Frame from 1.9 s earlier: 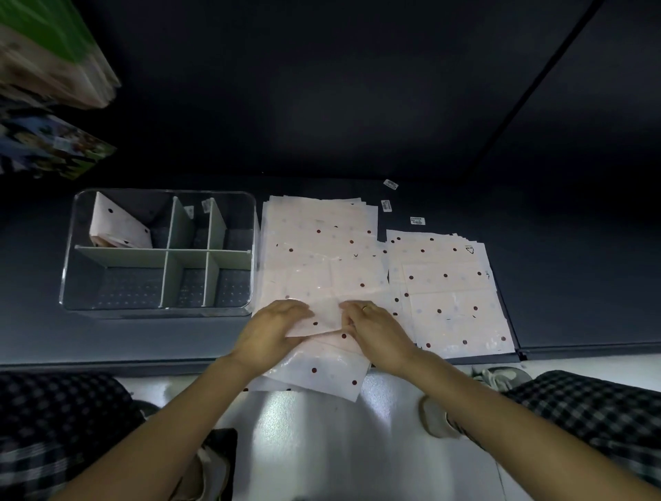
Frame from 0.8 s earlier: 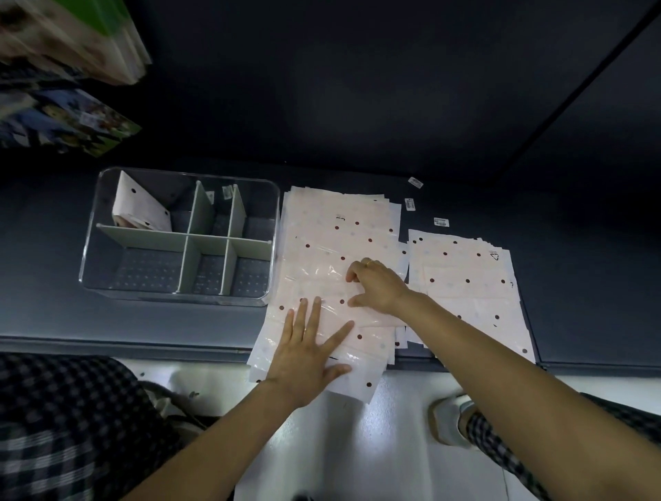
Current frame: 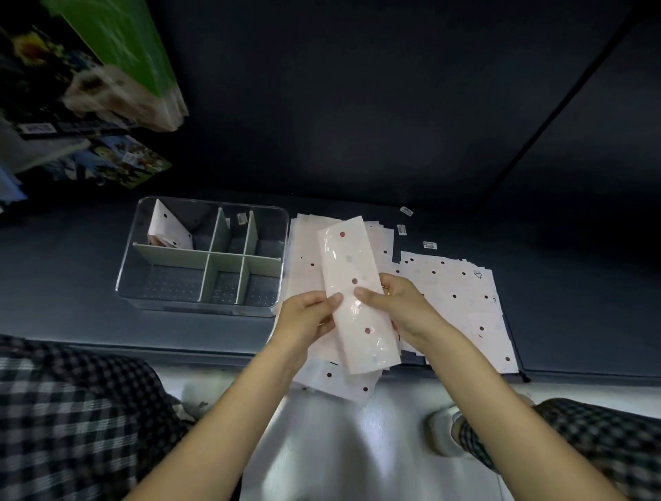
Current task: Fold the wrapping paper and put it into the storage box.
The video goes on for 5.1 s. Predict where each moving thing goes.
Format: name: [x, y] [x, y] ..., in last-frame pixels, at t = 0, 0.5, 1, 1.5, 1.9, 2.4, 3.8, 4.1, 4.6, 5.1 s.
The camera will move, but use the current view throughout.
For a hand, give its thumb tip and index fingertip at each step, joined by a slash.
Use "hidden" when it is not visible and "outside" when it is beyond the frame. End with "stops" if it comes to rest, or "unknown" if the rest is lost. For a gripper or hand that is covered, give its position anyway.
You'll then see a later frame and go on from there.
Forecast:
pink polka-dot wrapping bag: [357, 295] [354, 298] [351, 324] [340, 325] [333, 328] [326, 288] [159, 225] [167, 228] stops
pink polka-dot wrapping bag: [322, 331] [322, 331] [322, 331] [322, 331] [322, 331] [322, 331] [322, 331] [322, 331] [314, 306] [341, 321]
left hand: [340, 297]/[344, 303] [326, 299]/[334, 297] [315, 290]/[331, 288] [322, 282]/[331, 291] [330, 283]/[339, 292] [298, 282]/[305, 283] [161, 247]/[157, 246] [162, 244]/[157, 242] [315, 362]/[318, 328] [296, 356]/[313, 345]
right hand: [353, 291]/[353, 284] [367, 300]/[362, 301] [375, 297]/[370, 300] [372, 293]/[356, 291] [355, 299]/[352, 303] [341, 274]/[335, 271] [141, 213]/[154, 233] [169, 216]/[173, 226] [345, 381]/[353, 338] [371, 390]/[357, 339]

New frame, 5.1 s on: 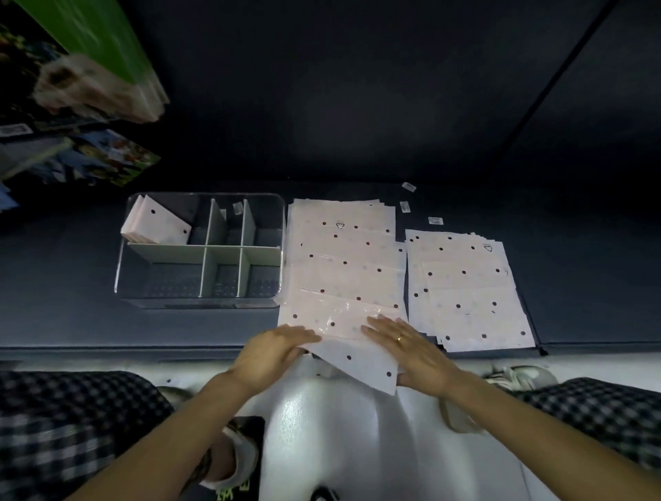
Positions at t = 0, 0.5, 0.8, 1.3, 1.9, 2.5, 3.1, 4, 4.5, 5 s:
pink polka-dot wrapping bag: [344, 308] [358, 287] [346, 281] [345, 286] [343, 289] [343, 298] [343, 296] [357, 287] [351, 289] [346, 327]
left hand: [303, 344]/[320, 333] [317, 272]/[329, 252] [339, 356]/[335, 316] [343, 365]/[339, 322] [314, 357]/[311, 323] [323, 327]/[321, 306] [353, 347]/[346, 301] [335, 290]/[337, 294] [315, 290]/[315, 286] [303, 274]/[319, 265]
right hand: [382, 373]/[365, 323] [378, 276]/[377, 273] [373, 266]/[378, 269] [347, 344]/[343, 310] [380, 329]/[378, 311] [377, 309]/[379, 309] [354, 298]/[353, 275] [353, 286]/[350, 278] [368, 287]/[363, 285] [374, 293]/[372, 300]

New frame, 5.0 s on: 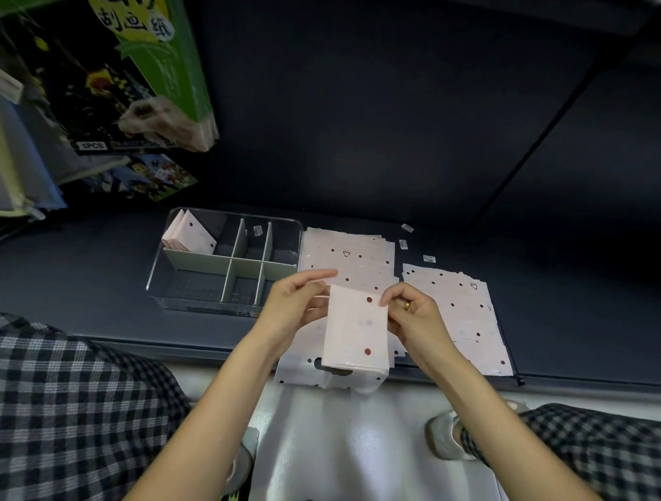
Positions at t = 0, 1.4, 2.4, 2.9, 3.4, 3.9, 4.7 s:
pink polka-dot wrapping bag: [356, 329] [304, 278] [200, 236] [199, 235] [214, 236] stops
pink polka-dot wrapping bag: [345, 277] [345, 277] [345, 277] [345, 277] [334, 288] [362, 294] [373, 293]
left hand: [324, 282]/[338, 276] [282, 265]/[283, 263] [182, 249]/[172, 247] [190, 244]/[186, 230] [306, 390]/[321, 335] [308, 360]/[307, 356] [346, 384]/[346, 344]
right hand: [380, 305]/[380, 307] [314, 268]/[316, 272] [175, 214]/[197, 241] [216, 229]/[217, 234] [360, 391]/[356, 349] [379, 365]/[372, 357] [398, 299]/[402, 304]

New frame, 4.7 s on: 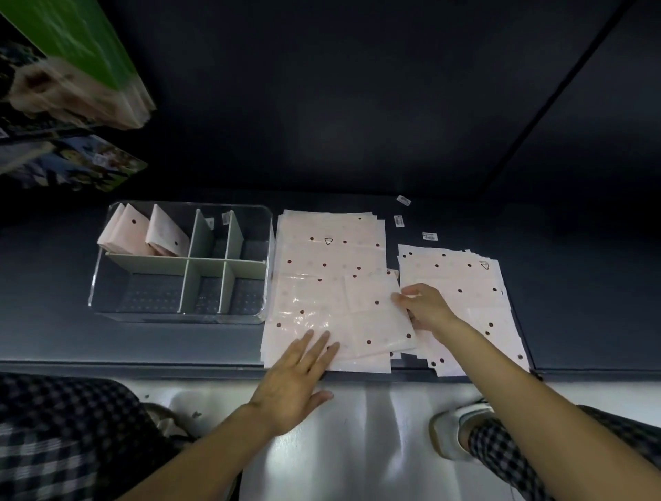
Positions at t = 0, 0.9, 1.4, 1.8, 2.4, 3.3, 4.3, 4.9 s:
pink polka-dot wrapping bag: [341, 315] [335, 320] [336, 319] [336, 327] [336, 309] [340, 288] [286, 308] [196, 271]
left hand: [331, 398]/[331, 350] [308, 397]/[305, 360] [320, 364]/[317, 338] [326, 363]/[323, 334] [340, 365]/[336, 318] [315, 294]/[317, 294] [258, 252]/[274, 269] [187, 256]/[183, 251]
right hand: [391, 292]/[397, 296] [386, 360]/[383, 339] [370, 342]/[369, 341] [371, 340]/[371, 341] [347, 307]/[348, 283] [326, 281]/[324, 274] [316, 271]/[287, 270] [206, 263]/[212, 269]

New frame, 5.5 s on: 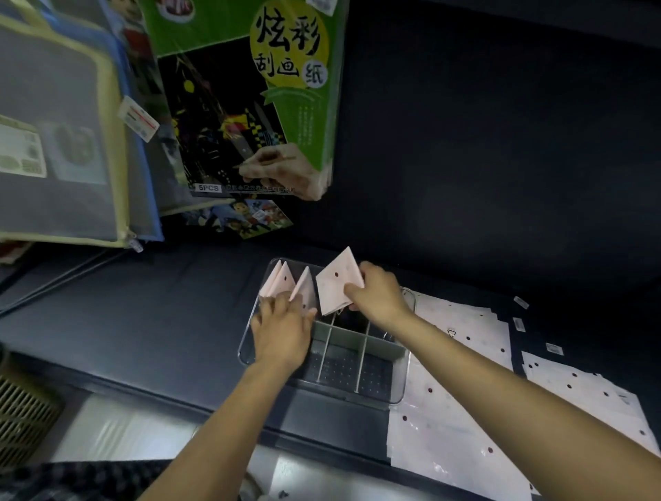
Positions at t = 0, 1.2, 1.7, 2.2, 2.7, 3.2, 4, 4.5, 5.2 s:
pink polka-dot wrapping bag: [339, 281] [302, 292] stops
pink polka-dot wrapping bag: [454, 398] [444, 382] [428, 389] [452, 406] [421, 404] [424, 404] [427, 401] [430, 405] [426, 411]
left hand: [311, 306]/[302, 294] [441, 393]/[438, 386] [427, 480]/[431, 471] [472, 385]/[478, 378] outside/[462, 458] outside/[432, 431] [458, 466]/[449, 437] [459, 436]/[453, 393] outside/[471, 441]
right hand: [348, 287]/[350, 282] [478, 403]/[471, 388] outside/[504, 496] [561, 400]/[568, 417] [508, 416]/[498, 393] outside/[531, 467] [501, 465]/[503, 465] [506, 407]/[500, 406] [470, 421]/[465, 396]

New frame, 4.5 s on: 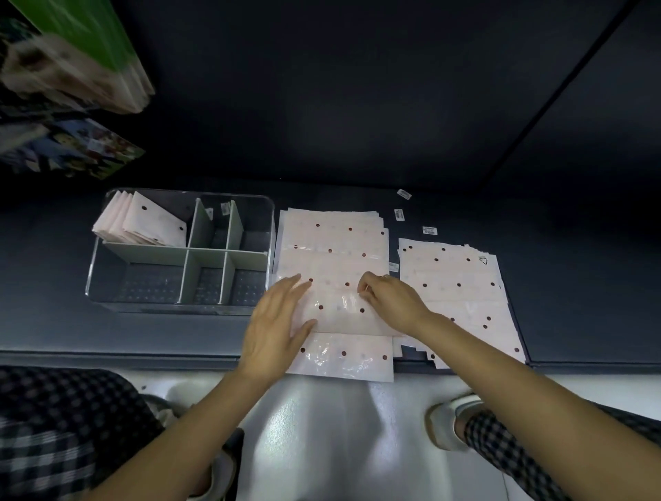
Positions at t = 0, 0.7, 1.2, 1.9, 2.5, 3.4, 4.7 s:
pink polka-dot wrapping bag: [337, 306] [336, 310] [348, 295] [332, 320] [338, 346] [315, 329] [162, 210]
left hand: [314, 320]/[307, 285] [340, 374]/[336, 323] [322, 317]/[305, 300] [318, 313]/[326, 308] [297, 308]/[310, 301] [304, 314]/[306, 308] [136, 246]/[138, 226]
right hand: [366, 287]/[364, 288] [344, 308]/[344, 288] [345, 290]/[348, 286] [340, 308]/[332, 305] [356, 310]/[350, 308] [337, 299]/[332, 306] [152, 211]/[170, 214]

